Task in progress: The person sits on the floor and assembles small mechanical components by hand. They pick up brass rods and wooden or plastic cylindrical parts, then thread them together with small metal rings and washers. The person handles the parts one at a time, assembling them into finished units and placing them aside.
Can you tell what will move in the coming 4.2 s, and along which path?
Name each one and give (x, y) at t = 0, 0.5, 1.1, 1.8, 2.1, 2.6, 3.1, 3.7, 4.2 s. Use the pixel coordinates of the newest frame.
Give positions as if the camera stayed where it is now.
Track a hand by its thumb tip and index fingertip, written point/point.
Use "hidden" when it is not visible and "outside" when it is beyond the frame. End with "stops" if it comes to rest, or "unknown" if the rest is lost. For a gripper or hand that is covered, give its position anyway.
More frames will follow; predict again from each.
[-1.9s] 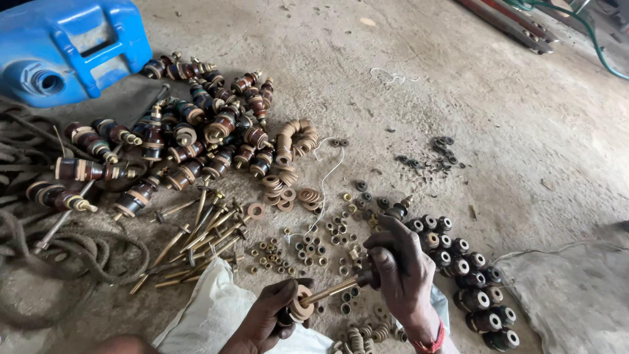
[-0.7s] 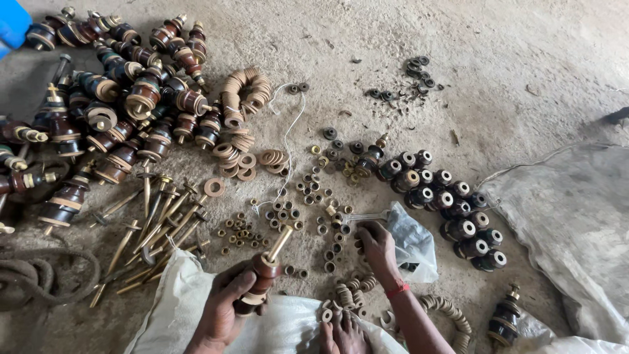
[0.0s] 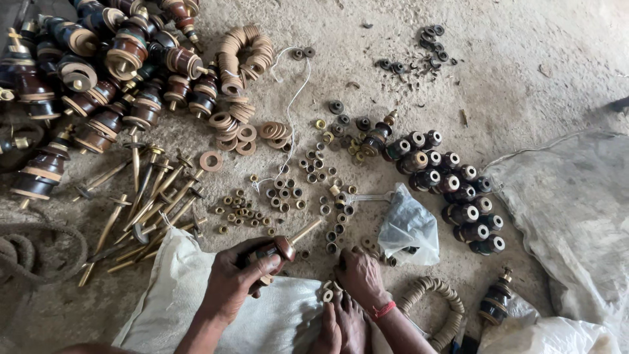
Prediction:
brass rod assembly with reddish-brown insulator: (270, 256) (273, 277) (273, 312) (268, 278) (266, 265) (272, 272) (260, 279) (257, 257) (293, 279)
left hand: (273, 259)/(277, 246) (273, 277)/(280, 268) (281, 317)/(280, 303) (271, 274)/(276, 268) (262, 255)/(267, 255) (271, 266)/(279, 261) (250, 272)/(266, 265) (250, 250)/(259, 248) (289, 275)/(297, 275)
right hand: (335, 268)/(343, 263) (340, 251)/(335, 237) (335, 297)/(330, 275) (352, 195)/(349, 192) (339, 184)/(339, 175) (326, 220)/(318, 217) (291, 245)/(283, 242) (359, 233)/(362, 238) (404, 253)/(411, 249)

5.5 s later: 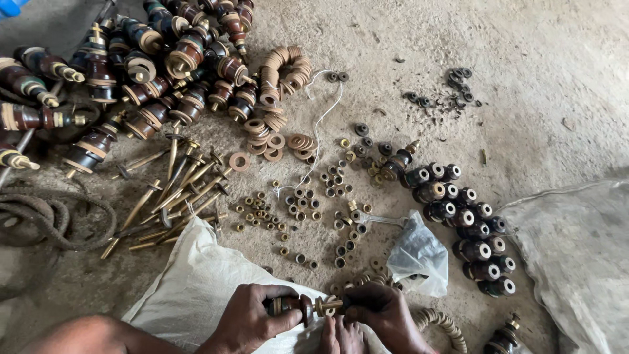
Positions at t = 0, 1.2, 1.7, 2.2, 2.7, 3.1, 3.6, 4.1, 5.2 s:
brass rod assembly with reddish-brown insulator: (293, 309) (272, 256) (274, 265) (248, 238) (287, 265) (287, 273) (293, 274) (297, 279) (302, 286)
left hand: (296, 316)/(299, 304) (266, 251)/(269, 252) (268, 250)/(276, 252) (237, 233)/(244, 229) (284, 266)/(286, 255) (283, 279)/(284, 267) (292, 282)/(295, 269) (297, 295)/(297, 269) (300, 299)/(303, 282)
right hand: (351, 313)/(349, 294) (320, 204)/(314, 199) (300, 235)/(293, 220) (272, 219)/(273, 211) (336, 251)/(332, 233) (340, 264)/(334, 252) (356, 262)/(347, 252) (352, 259)/(351, 283) (355, 281)/(350, 279)

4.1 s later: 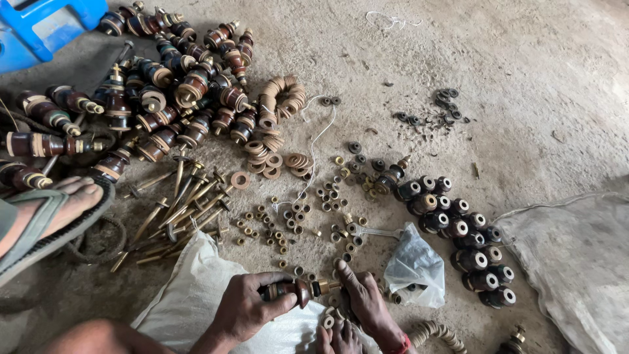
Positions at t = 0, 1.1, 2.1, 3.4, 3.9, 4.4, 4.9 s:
brass rod assembly with reddish-brown insulator: (293, 291) (297, 296) (290, 293) (289, 294) (37, 153) (85, 170) (85, 170)
left hand: (290, 303)/(291, 280) (293, 306)/(297, 292) (288, 301)/(292, 288) (281, 301)/(281, 291) (63, 149)/(28, 145) (155, 227)/(142, 196) (286, 276)/(276, 274)
right hand: (346, 269)/(348, 294) (347, 288)/(345, 289) (341, 285)/(333, 271) (335, 282)/(333, 263) (342, 281)/(337, 278) (346, 290)/(340, 287) (325, 292)/(311, 296)

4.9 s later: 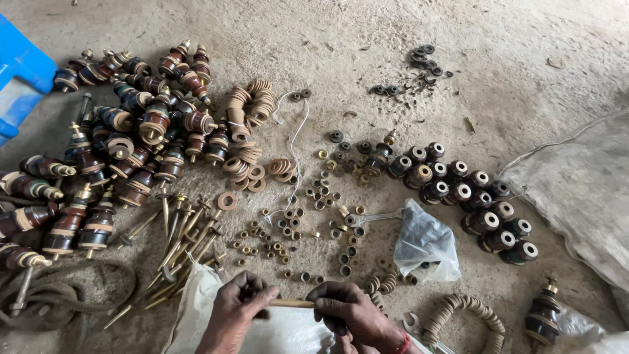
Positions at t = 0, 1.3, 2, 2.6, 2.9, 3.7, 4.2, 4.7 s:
brass threaded rod: (287, 303) (282, 258) (250, 268) (310, 280) (271, 298) (257, 286) (264, 245) (282, 278)
dark insulator with green band: (519, 253) (519, 253) (521, 254) (415, 258) (325, 265) (316, 232) (312, 217) (337, 254)
tan cork washer: hidden (271, 254) hidden hidden (245, 320) hidden hidden hidden
pair of tan cork washers: hidden hidden hidden hidden (250, 179) (278, 170) (303, 193) (264, 298)
left hand: (275, 288)/(266, 288) (252, 258)/(264, 266) (347, 300)/(348, 287) (284, 287)/(287, 294) (249, 275)/(270, 290) (227, 258)/(258, 260) (234, 246)/(251, 260) (232, 270)/(273, 276)
right hand: (315, 297)/(305, 302) (283, 266)/(284, 225) (499, 254)/(531, 241) (410, 270)/(415, 241) (311, 288)/(321, 243) (283, 177)/(274, 170) (301, 201)/(300, 178) (339, 236)/(328, 210)

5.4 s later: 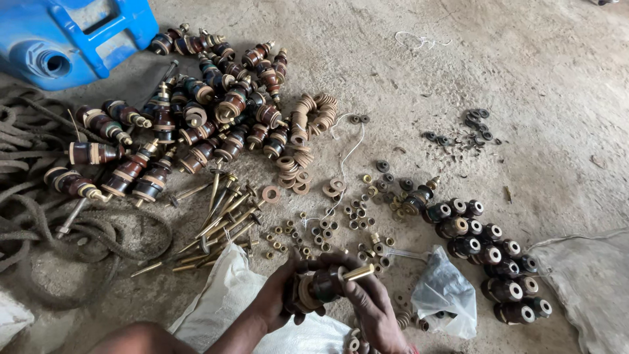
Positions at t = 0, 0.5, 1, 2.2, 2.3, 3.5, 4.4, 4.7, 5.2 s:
brass threaded rod: (339, 280) (344, 284) (341, 278) (348, 323) (349, 318) (330, 259) (339, 267) (344, 277) (332, 283)
dark insulator with green band: (326, 283) (325, 288) (321, 285) (329, 322) (330, 317) (312, 271) (317, 280) (322, 287) (309, 293)
pair of tan cork washers: (306, 292) (306, 295) (306, 290) (313, 311) (314, 307) (298, 281) (304, 289) (307, 294) (292, 300)
brass cap washer: hidden hidden hidden hidden hidden hidden (370, 258) (375, 270) (328, 284)
left hand: (290, 251)/(324, 267) (320, 268)/(326, 274) (330, 272)/(329, 275) (337, 318)/(333, 312) (336, 315)/(332, 311) (309, 258)/(308, 264) (313, 262)/(322, 268) (319, 266)/(328, 277) (305, 272)/(317, 286)
right hand: (353, 277)/(340, 250) (343, 286)/(334, 268) (405, 295)/(405, 281) (350, 336)/(348, 317) (346, 329)/(346, 316) (398, 229)/(406, 227) (372, 260)/(366, 248) (383, 263)/(372, 260) (378, 274)/(367, 264)

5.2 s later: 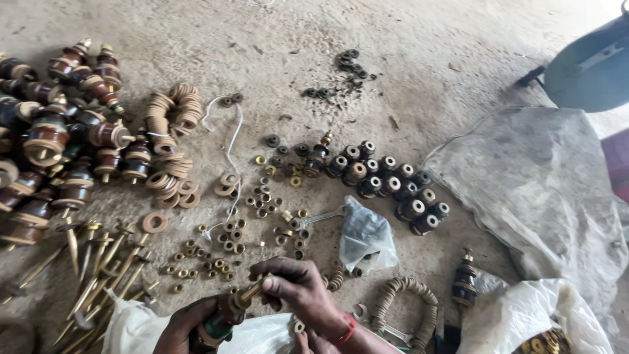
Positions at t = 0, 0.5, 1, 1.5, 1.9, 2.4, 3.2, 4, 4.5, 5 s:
brass threaded rod: (244, 295) (245, 289) (260, 295) (253, 312) (248, 335) outside (200, 278) (187, 274) (194, 269) (219, 282)
dark insulator with green band: (221, 320) (223, 311) (235, 318) (225, 332) (220, 353) outside (178, 311) (173, 307) (173, 306) (191, 312)
pair of tan cork washers: (206, 335) (209, 328) (220, 333) (206, 352) outside outside (169, 324) (166, 325) (163, 323) (177, 330)
brass cap washer: (239, 299) (242, 291) (257, 297) (249, 313) (246, 336) outside (195, 285) (184, 278) (187, 278) (212, 287)
left hand: (206, 302)/(229, 307) (206, 299)/(228, 300) (221, 304)/(233, 307) (215, 320)/(225, 313) (217, 347)/(222, 338) outside (162, 299)/(172, 297) (149, 306)/(166, 298) (150, 302)/(164, 293) (175, 304)/(187, 297)
right hand: (265, 280)/(255, 271) (365, 257)/(366, 254) (324, 280)/(317, 264) (294, 303)/(287, 285) (296, 325)/(292, 309) (299, 352)/(295, 338) (246, 246)/(243, 242) (209, 272)/(199, 260) (218, 276)/(223, 268) (250, 271)/(241, 252)

